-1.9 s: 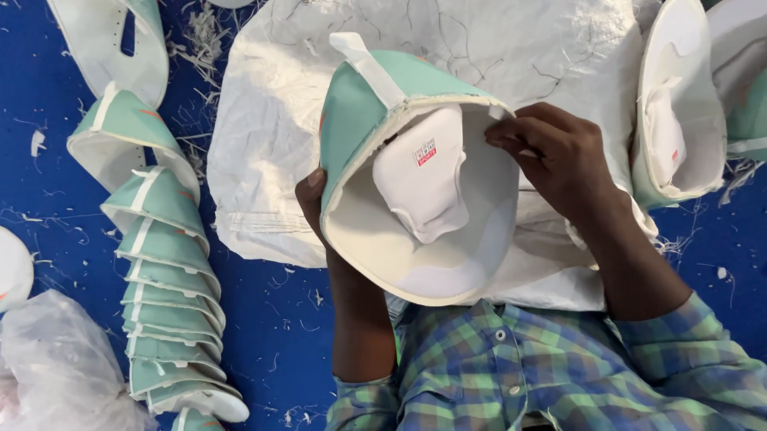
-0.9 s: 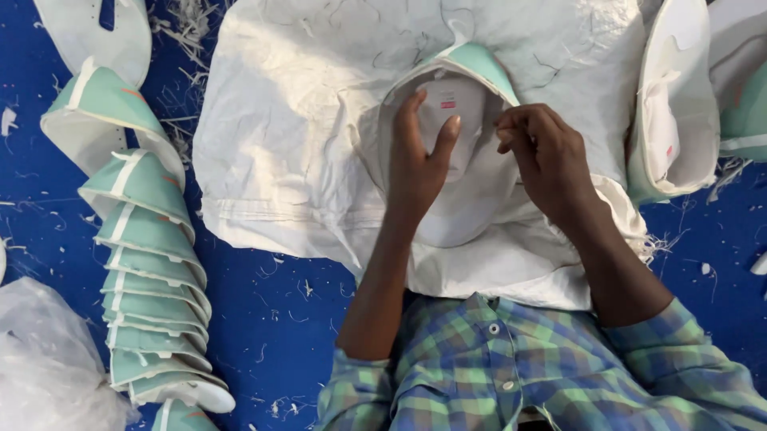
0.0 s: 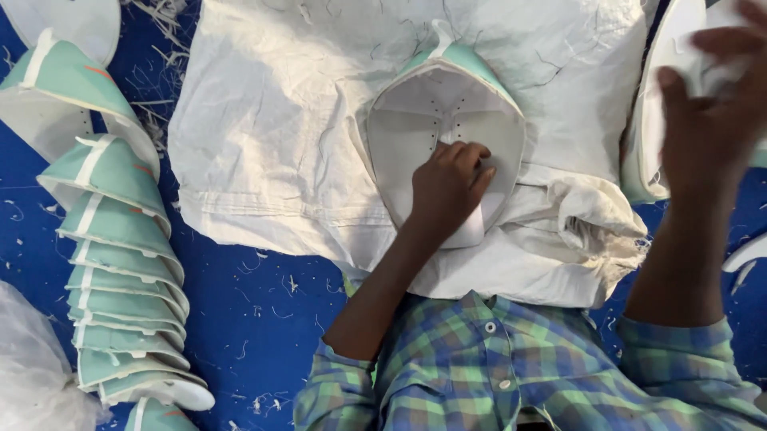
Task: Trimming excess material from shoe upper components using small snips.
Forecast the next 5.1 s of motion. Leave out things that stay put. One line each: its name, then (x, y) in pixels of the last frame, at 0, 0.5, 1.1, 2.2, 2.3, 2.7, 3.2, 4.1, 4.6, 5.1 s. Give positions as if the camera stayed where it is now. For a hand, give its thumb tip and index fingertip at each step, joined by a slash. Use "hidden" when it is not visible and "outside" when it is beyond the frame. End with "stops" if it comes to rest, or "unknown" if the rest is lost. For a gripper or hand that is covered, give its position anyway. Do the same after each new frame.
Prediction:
small metal thread snips: (587, 95) (609, 74) (560, 100) hidden hidden hidden hidden hidden hidden (576, 143)
mint and white shoe upper: (446, 138) (480, 121) (463, 155) (575, 228) (736, 147) hidden hidden hidden hidden hidden
mint and white shoe upper: (657, 108) (657, 108) (657, 108) (657, 108) (657, 108) (657, 108) (668, 121) (408, 112) (404, 121) (383, 95)
mint and white shoe upper: (743, 64) (743, 64) (743, 64) (743, 64) (743, 64) (743, 64) (743, 64) (591, 96) (589, 102) (586, 107)
left hand: (491, 172)/(484, 158) (437, 154)/(378, 101) (324, 126)/(351, 50) (337, 104)/(338, 66) (342, 109)/(343, 72) (434, 125)/(438, 97) (582, 267)/(565, 118) (317, 190)/(352, 140) (356, 194)/(370, 138) (388, 222)/(380, 144)
right hand: (656, 72)/(695, 44) (566, 81)/(569, 65) (552, 100)/(555, 79) (657, 180)/(662, 144) (684, 176)/(692, 144) (667, 172)/(679, 148) (613, 177)/(637, 164) (552, 107)/(552, 85) (452, 151)/(464, 140) (557, 169)/(592, 85)

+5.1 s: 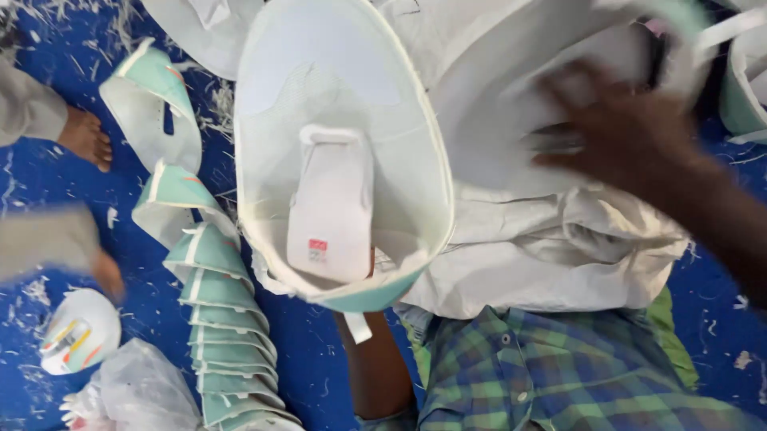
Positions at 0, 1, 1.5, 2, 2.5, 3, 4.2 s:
small metal thread snips: (554, 135) (562, 182) (524, 157) (456, 151) (516, 108) (487, 144) (422, 115)
mint and white shoe upper: (342, 156) (456, 174) (458, 170) (450, 170) (450, 166) (441, 168) (450, 179)
mint and white shoe upper: (563, 96) (646, 52) stops
left hand: (374, 255)/(361, 190) (375, 216)/(393, 175) (454, 131)/(442, 136) (443, 129)/(433, 136) (467, 175)/(470, 174) (451, 146)/(444, 147) (351, 175)/(347, 172)
right hand: (545, 164)/(548, 80) (539, 196)/(544, 140) (504, 192)/(515, 135) (462, 159)/(458, 150) (515, 122)/(514, 98) (485, 155)/(484, 125) (421, 136)/(424, 99)

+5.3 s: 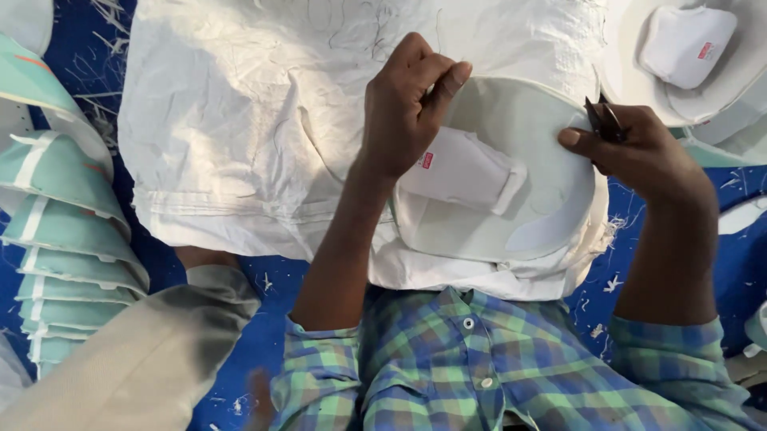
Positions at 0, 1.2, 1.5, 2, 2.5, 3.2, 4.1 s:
small metal thread snips: (603, 122) (516, 71) (512, 85) (604, 85) (650, 31) (577, 63) (540, 142)
mint and white shoe upper: (494, 168) (507, 164) (510, 162) (500, 144) (486, 76) (345, 50) (504, 74)
left hand: (473, 72)/(455, 81) (461, 56)/(473, 61) (466, 54)/(477, 68) (219, 80)/(219, 85) (250, 112)/(191, 82) (298, 83)/(274, 76) (510, 100)/(472, 118)
right hand: (564, 137)/(574, 145) (502, 75)/(512, 63) (486, 92)/(505, 75) (550, 98)/(586, 50) (594, 52)/(605, 28) (521, 75)/(550, 24) (508, 147)/(530, 130)

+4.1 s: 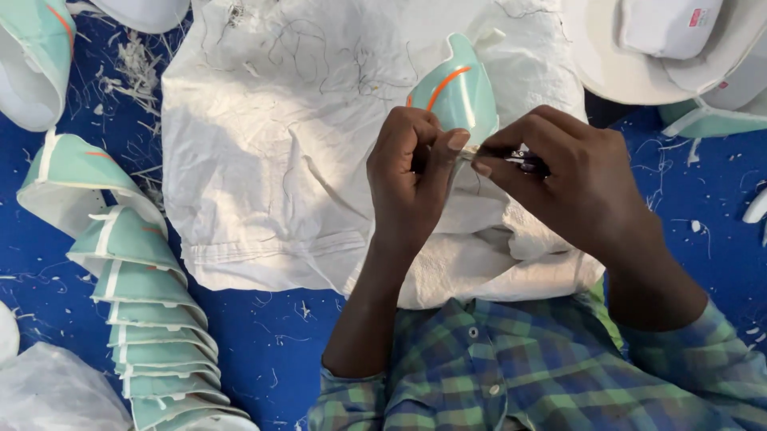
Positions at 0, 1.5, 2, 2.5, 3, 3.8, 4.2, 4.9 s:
small metal thread snips: (509, 159) (672, 51) (571, 121) (551, 119) (540, 123) (517, 134) (609, 103) (566, 58)
mint and white shoe upper: (455, 108) (514, 93) (516, 95) (514, 98) (512, 101) (510, 105) (513, 110) (428, 42)
left hand: (464, 130)/(437, 150) (467, 163)/(447, 136) (507, 137)/(506, 120) (525, 125)/(534, 105) (533, 125)/(532, 117) (501, 139)/(495, 134) (433, 148)/(433, 141) (389, 125)/(357, 79)
right hand: (479, 169)/(499, 149) (615, 57)/(643, 12) (559, 131)/(575, 104) (555, 135)/(563, 115) (540, 133)/(551, 123) (518, 144)/(526, 126) (595, 114)/(613, 94) (515, 91)/(532, 44)

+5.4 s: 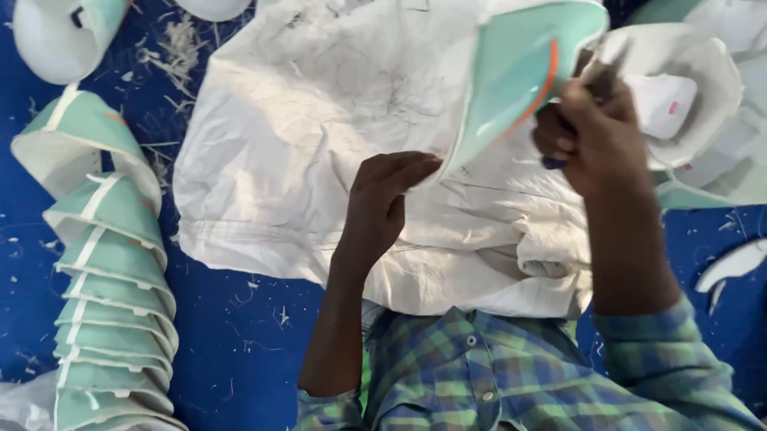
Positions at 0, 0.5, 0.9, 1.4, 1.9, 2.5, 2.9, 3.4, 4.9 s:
small metal thread snips: (593, 86) (572, 129) (533, 136) (480, 161) (438, 168) (552, 164) (519, 203) (611, 120) hidden
mint and white shoe upper: (521, 84) (431, 86) (413, 101) (410, 129) (407, 143) (506, 107) (419, 91) (505, 143) hidden
mint and white shoe upper: (665, 96) (665, 96) (665, 96) (665, 96) (665, 96) (665, 96) (665, 96) (665, 96) (541, 90)
left hand: (404, 185)/(435, 164) (434, 171)/(419, 128) (414, 160)/(401, 134) (387, 149)/(384, 148) (408, 169)/(406, 162) (365, 150)/(358, 142) (337, 107)/(346, 91) (346, 142)/(353, 122) (456, 153)/(455, 144)
right hand: (570, 90)/(573, 90) (547, 138)/(521, 102) (505, 145)/(496, 105) (457, 184)/(452, 129) (438, 178)/(449, 163) (503, 172)/(541, 90) (477, 207)/(490, 157) (563, 129)/(556, 121) (623, 125)/(610, 111)

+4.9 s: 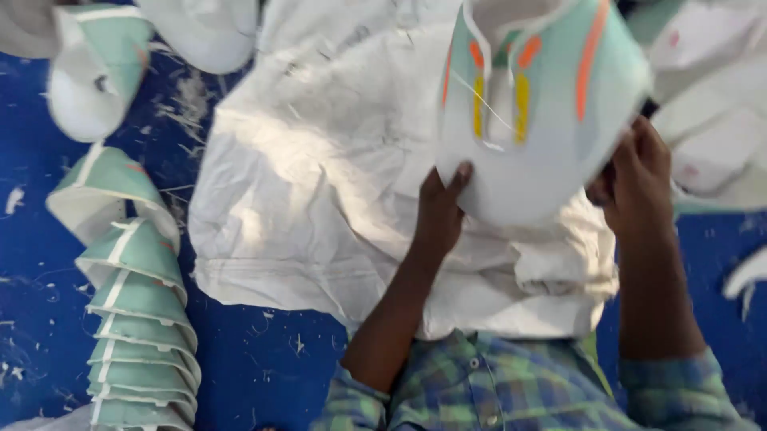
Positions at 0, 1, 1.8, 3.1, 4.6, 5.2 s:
small metal thread snips: hidden (571, 162) (557, 155) (547, 170) (557, 165) hidden
mint and white shoe upper: (533, 102) (527, 139) (530, 141) (548, 147) (535, 149) (524, 148)
left hand: (456, 170)/(457, 160) (533, 141)/(528, 141) (513, 151)/(504, 150) (544, 104)/(549, 96) (546, 110)/(550, 109) (511, 121)/(510, 115)
right hand: (621, 129)/(608, 116) (552, 174)/(569, 148) (549, 161)/(560, 148) (539, 179)/(552, 160) (544, 174)/(565, 154) (670, 173)/(670, 142)

